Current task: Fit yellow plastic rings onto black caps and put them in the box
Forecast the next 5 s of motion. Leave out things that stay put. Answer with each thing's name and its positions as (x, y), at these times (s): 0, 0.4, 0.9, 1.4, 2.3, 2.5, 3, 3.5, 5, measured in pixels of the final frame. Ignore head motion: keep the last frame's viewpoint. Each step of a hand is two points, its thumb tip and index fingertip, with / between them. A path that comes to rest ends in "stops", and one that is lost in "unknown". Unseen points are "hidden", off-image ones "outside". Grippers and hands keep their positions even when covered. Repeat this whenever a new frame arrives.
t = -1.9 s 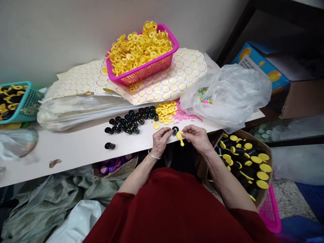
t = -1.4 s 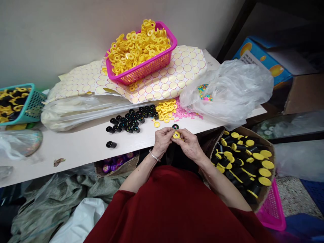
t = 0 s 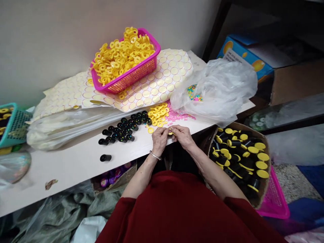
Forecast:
black plastic cap: (170, 136) (171, 136) hidden hidden (167, 135) (171, 138) (186, 150) (205, 165) (206, 166)
yellow plastic ring with tab: (170, 132) (172, 133) (168, 133) (173, 133) (171, 132) (174, 136) (205, 162) (210, 166) (213, 167)
left hand: (169, 128)/(171, 131) (170, 128)/(170, 131) (169, 127)/(168, 129) (172, 125)/(172, 130) (173, 138)/(172, 127) (177, 138)/(177, 133) (208, 164)/(210, 162) (213, 172)/(215, 164) (215, 175)/(214, 163)
right hand: (171, 127)/(169, 129) (171, 127)/(171, 130) (169, 127)/(171, 130) (171, 126)/(173, 129) (173, 141)/(176, 135) (175, 144)/(177, 134) (203, 168)/(199, 150) (209, 171)/(206, 156) (217, 166)/(210, 159)

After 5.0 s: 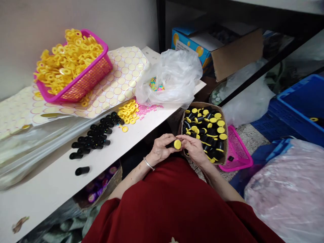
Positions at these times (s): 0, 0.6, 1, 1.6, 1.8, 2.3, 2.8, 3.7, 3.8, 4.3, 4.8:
black plastic cap: (172, 144) (172, 145) (172, 145) (170, 145) (169, 145) (168, 146) (168, 147) (162, 144) (170, 132) hidden hidden
yellow plastic ring with tab: (177, 144) (177, 147) (178, 146) (175, 145) (174, 145) (173, 148) (173, 147) (166, 142) (174, 131) hidden hidden
left hand: (180, 150)/(178, 140) (179, 152)/(179, 144) (180, 153)/(180, 142) (179, 152)/(179, 142) (177, 152)/(178, 142) (177, 154)/(181, 148) (177, 156)/(176, 142) (168, 148)/(163, 131) (161, 145)/(154, 131) (121, 124)/(117, 123) (123, 123)/(120, 120)
right hand: (179, 141)/(175, 138) (170, 147)/(169, 143) (183, 148)/(171, 142) (176, 142)/(173, 146) (174, 143)/(172, 146) (169, 151)/(168, 145) (174, 141)/(169, 144) (164, 145)/(164, 138) (171, 133)/(172, 127) (191, 113)/(193, 110) (150, 122)/(148, 121)

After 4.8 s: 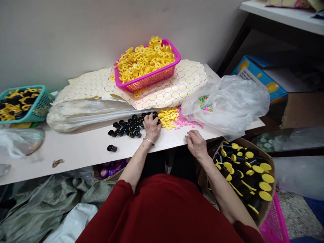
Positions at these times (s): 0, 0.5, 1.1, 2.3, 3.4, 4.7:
black plastic cap: (158, 121) (156, 123) (176, 136) stops
left hand: (160, 124)/(159, 120) (161, 124)/(158, 120) (180, 142)/(177, 131) (179, 139)/(176, 139) (178, 141)/(178, 136) (179, 138)/(177, 138)
right hand: (187, 136)/(185, 134) (178, 129)/(176, 130) (182, 130)/(180, 129) (177, 135)/(176, 138) (171, 128)/(171, 128) (177, 143)/(174, 140)

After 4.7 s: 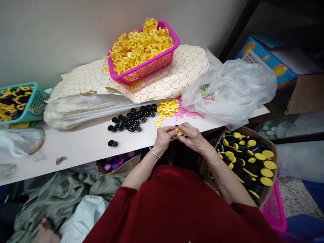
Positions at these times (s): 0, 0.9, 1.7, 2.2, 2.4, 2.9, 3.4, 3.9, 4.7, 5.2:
black plastic cap: (177, 127) (177, 132) (176, 133) (183, 140) (192, 148) hidden hidden hidden hidden (219, 150)
yellow plastic ring with tab: (180, 133) (177, 129) (177, 129) (189, 140) (199, 147) (202, 155) (202, 157) (204, 162) (202, 158) (225, 149)
left hand: (181, 129)/(179, 129) (176, 126)/(178, 127) (177, 124)/(178, 127) (194, 147)/(191, 138) (203, 155)/(200, 146) (205, 162)/(205, 152) (206, 165)/(205, 155) (205, 167)/(205, 163) (205, 164)/(201, 158) (154, 123)/(150, 121)
right hand: (179, 134)/(175, 132) (177, 125)/(176, 126) (177, 122)/(176, 125) (203, 139)/(194, 136) (209, 157)/(198, 145) (213, 168)/(199, 150) (213, 167)/(199, 147) (201, 167)/(196, 152) (201, 158)/(193, 154) (219, 145)/(224, 141)

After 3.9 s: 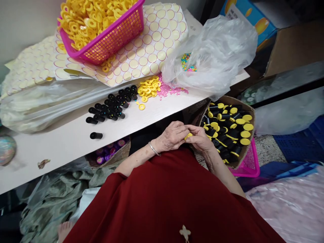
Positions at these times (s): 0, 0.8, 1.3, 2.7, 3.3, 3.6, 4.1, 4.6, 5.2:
yellow plastic ring with tab: (188, 136) (186, 133) (209, 121) hidden hidden hidden hidden hidden hidden
black plastic cap: (125, 105) (125, 105) hidden (157, 110) stops
yellow plastic ring with tab: (142, 107) (142, 107) (142, 107) (142, 107) (142, 107) (142, 107) (141, 108) (161, 125) (156, 108)
left hand: (189, 139)/(189, 136) (189, 137)/(187, 133) (135, 106)/(130, 105) (160, 112)/(158, 107) (160, 112)/(158, 108) (158, 112)/(152, 106) (141, 108)/(142, 111) (158, 121)/(160, 122) (151, 106)/(153, 107)
right hand: (186, 140)/(181, 128) (185, 133)/(179, 130) (203, 118)/(208, 113) (156, 106)/(157, 108) (156, 108)/(155, 109) (177, 112)/(178, 112) (183, 125)/(184, 126) (159, 127)/(156, 117) (154, 110)/(155, 107)

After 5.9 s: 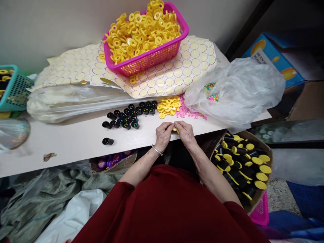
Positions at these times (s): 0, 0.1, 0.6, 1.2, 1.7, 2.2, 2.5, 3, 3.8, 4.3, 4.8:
black plastic cap: (175, 132) (174, 133) (174, 132) (179, 136) hidden hidden hidden hidden hidden (193, 157) hidden
yellow plastic ring with tab: (175, 129) (175, 129) (175, 128) (188, 138) (203, 156) (209, 163) (204, 163) (200, 164) (202, 164) (202, 158) hidden
left hand: (174, 124)/(175, 125) (175, 124)/(175, 126) (175, 123)/(174, 126) (190, 142)/(186, 134) (200, 156)/(199, 152) (202, 165)/(201, 161) (201, 166)/(203, 159) (200, 167)/(198, 164) (203, 170)/(205, 162) (207, 169)/(205, 160) (176, 144)/(171, 132)
right hand: (174, 122)/(172, 125) (175, 121)/(173, 125) (175, 121)/(173, 125) (199, 143)/(190, 135) (203, 155)/(195, 145) (202, 163)/(198, 152) (199, 169)/(195, 150) (198, 164)/(192, 155) (194, 165)/(193, 152) (200, 160)/(197, 153) unknown

